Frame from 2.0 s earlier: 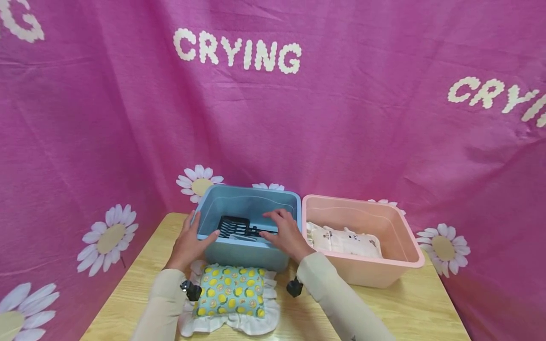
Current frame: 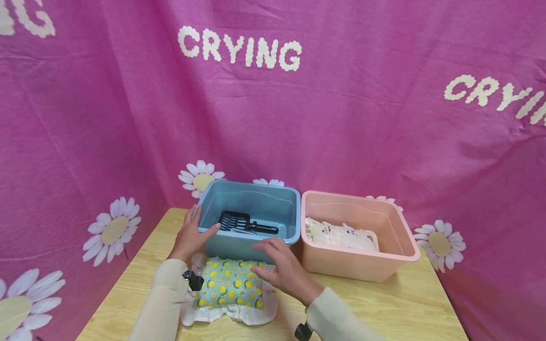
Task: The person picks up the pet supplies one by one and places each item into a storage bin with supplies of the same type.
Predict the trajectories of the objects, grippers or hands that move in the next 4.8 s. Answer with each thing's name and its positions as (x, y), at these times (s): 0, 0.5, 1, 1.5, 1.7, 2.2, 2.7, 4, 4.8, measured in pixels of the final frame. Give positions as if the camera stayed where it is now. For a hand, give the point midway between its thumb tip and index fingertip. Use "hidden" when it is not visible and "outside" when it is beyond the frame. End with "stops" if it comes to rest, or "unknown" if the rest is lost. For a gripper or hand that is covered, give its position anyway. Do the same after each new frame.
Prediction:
right hand: (256, 254) (246, 264) (237, 273) (231, 273) (229, 275) (229, 278) (228, 281) (231, 286) (235, 289)

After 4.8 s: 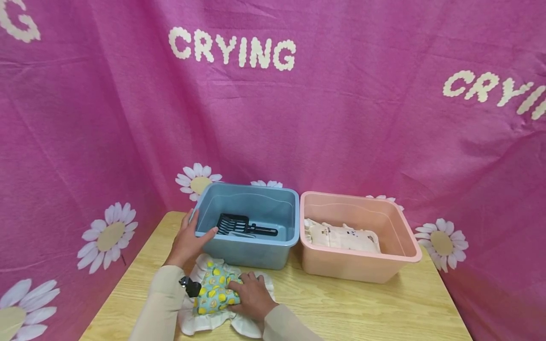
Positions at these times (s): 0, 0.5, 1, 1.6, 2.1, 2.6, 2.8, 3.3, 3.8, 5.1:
lemon-print pillow with white ruffle: (228, 292) (229, 292) (233, 296) (240, 303) (249, 304) (254, 301) (256, 298) (258, 290) (265, 286) (321, 249)
right hand: (233, 293) (237, 294) (240, 298) (247, 302) (256, 302) (259, 297) (261, 293) (265, 287) (275, 284) (328, 249)

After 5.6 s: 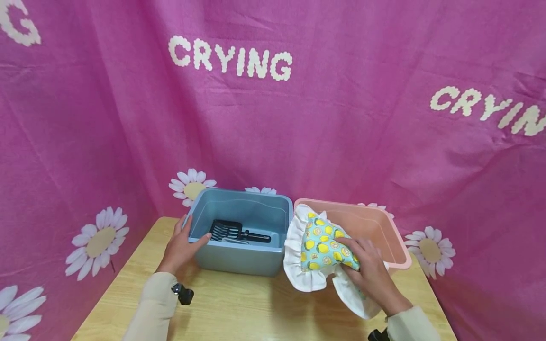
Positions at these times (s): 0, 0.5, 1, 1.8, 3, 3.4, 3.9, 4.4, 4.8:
lemon-print pillow with white ruffle: (334, 247) (344, 243) (348, 237) (348, 228) (338, 232) stops
right hand: (338, 248) (349, 243) (353, 237) (351, 229) (338, 231) (340, 234) (340, 236) (343, 233) (343, 233)

